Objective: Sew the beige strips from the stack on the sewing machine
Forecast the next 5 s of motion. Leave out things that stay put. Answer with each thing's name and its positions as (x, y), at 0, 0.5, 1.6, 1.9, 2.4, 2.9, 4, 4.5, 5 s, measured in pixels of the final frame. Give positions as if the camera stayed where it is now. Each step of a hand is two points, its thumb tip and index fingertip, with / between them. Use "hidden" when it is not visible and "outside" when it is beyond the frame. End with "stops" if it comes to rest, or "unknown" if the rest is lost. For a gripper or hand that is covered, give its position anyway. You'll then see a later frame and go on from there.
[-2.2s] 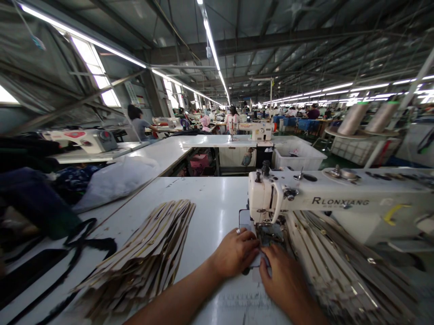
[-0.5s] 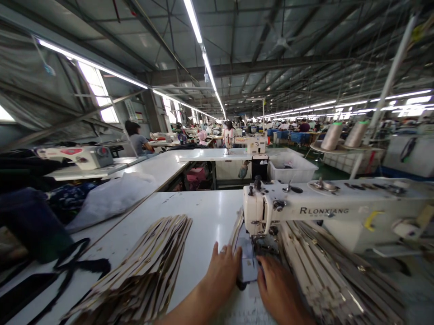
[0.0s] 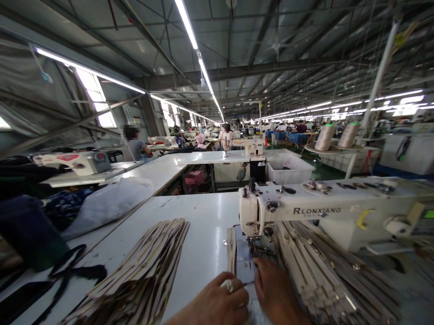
beige zipper strip: (232, 257) (259, 287) (261, 304) (260, 306) (260, 304) (260, 303) (260, 303) (259, 303) (258, 297)
left hand: (246, 319)/(240, 324) (256, 260)/(251, 261) (251, 270)/(256, 266) (251, 268)/(256, 264) (251, 261)/(255, 262) (251, 257)/(252, 261) (251, 258)/(257, 254) (251, 262)/(258, 258) (252, 267)/(258, 267)

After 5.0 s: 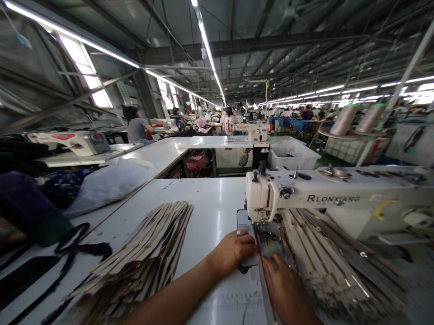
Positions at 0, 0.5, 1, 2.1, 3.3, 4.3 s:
beige zipper strip: (262, 278) (261, 274) (259, 270) (257, 268) (144, 212) hidden
left hand: (257, 251)/(263, 251) (256, 248)/(257, 248) (254, 245)/(256, 245) (253, 244)/(255, 245) (154, 201)/(157, 202) (260, 251)/(259, 255)
right hand: (271, 266)/(260, 262) (264, 245)/(257, 246) (263, 245)/(257, 244) (262, 245)/(257, 240) (260, 252)/(252, 243) (315, 244)/(306, 236)

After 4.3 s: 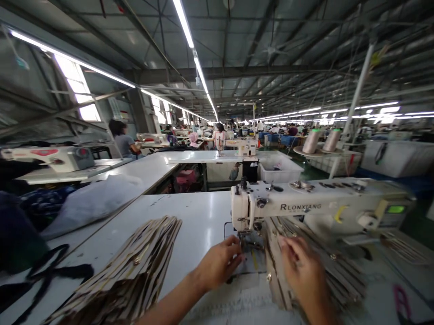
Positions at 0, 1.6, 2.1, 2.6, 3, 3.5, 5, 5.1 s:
beige zipper strip: (283, 255) (227, 244) (230, 247) (222, 252) (215, 256) (231, 251) (238, 250) (239, 251)
left hand: (242, 258)/(242, 263) (224, 228)/(226, 235) (233, 240)/(236, 244) (225, 229)/(225, 236) (215, 229)/(217, 231) (215, 231)/(216, 227) (239, 240)/(239, 244) (241, 241)/(238, 245)
right hand: (285, 246)/(280, 240) (224, 256)/(230, 243) (234, 251)/(231, 250) (227, 268)/(229, 283) (222, 282)/(224, 299) (240, 263)/(236, 265) (250, 260)/(241, 254) (250, 262)/(241, 257)

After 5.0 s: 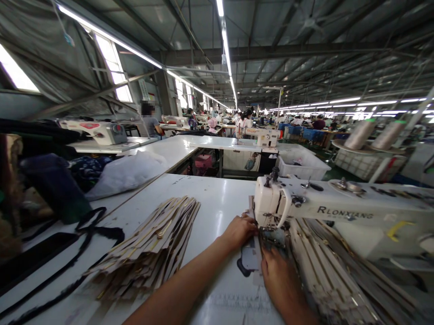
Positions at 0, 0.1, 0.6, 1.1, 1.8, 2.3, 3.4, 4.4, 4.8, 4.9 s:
beige zipper strip: (258, 244) (259, 245) (258, 245) (259, 245) (259, 240) (261, 238) (260, 233) (256, 223) stops
left hand: (260, 234)/(260, 238) (262, 235)/(258, 239) (261, 234)/(259, 238) (259, 236)/(260, 239) (257, 248)/(251, 241) (261, 258)/(269, 257) (260, 254)/(264, 249) (258, 255)/(261, 232) stops
right hand: (271, 257)/(261, 248) (271, 259)/(261, 251) (269, 257)/(261, 249) (270, 261)/(261, 255) (270, 260)/(262, 254) (273, 270)/(268, 274) (267, 264)/(263, 258) (260, 268)/(256, 259) stops

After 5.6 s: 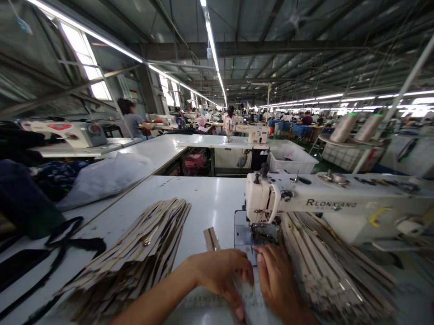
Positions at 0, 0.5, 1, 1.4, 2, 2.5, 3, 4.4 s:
beige zipper strip: (222, 269) (237, 291) (260, 284) (261, 288) (262, 288) (261, 288) (261, 285) (260, 284)
left hand: (241, 310)/(253, 288) (242, 305)/(241, 290) (263, 262)/(254, 268) (252, 250)/(256, 252) (255, 251)/(260, 249) (255, 249)/(257, 251) (254, 243)/(257, 246) (255, 246)/(262, 244)
right hand: (261, 259)/(254, 255) (262, 257)/(255, 251) (258, 251)/(255, 251) (261, 251)/(255, 249) stops

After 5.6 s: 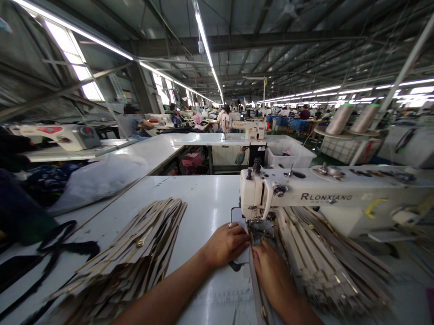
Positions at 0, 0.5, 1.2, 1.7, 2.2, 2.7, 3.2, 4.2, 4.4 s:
beige zipper strip: (255, 275) (252, 272) (252, 273) (251, 271) (222, 243) (191, 238) (185, 242) (174, 251) (174, 251)
left hand: (249, 243)/(251, 242) (248, 241)/(250, 241) (247, 241)/(252, 240) (247, 242)/(249, 242) (217, 230)/(221, 224) (207, 251)/(213, 232) (179, 263)/(201, 236) (253, 255)/(250, 262) (251, 256)/(249, 262)
right hand: (260, 252)/(250, 255) (255, 242)/(250, 240) (256, 242)/(250, 241) (256, 244)/(250, 240) (253, 250)/(243, 238) (253, 249)/(243, 241) (251, 252)/(241, 244) (358, 243)/(359, 239) (356, 248)/(352, 251)

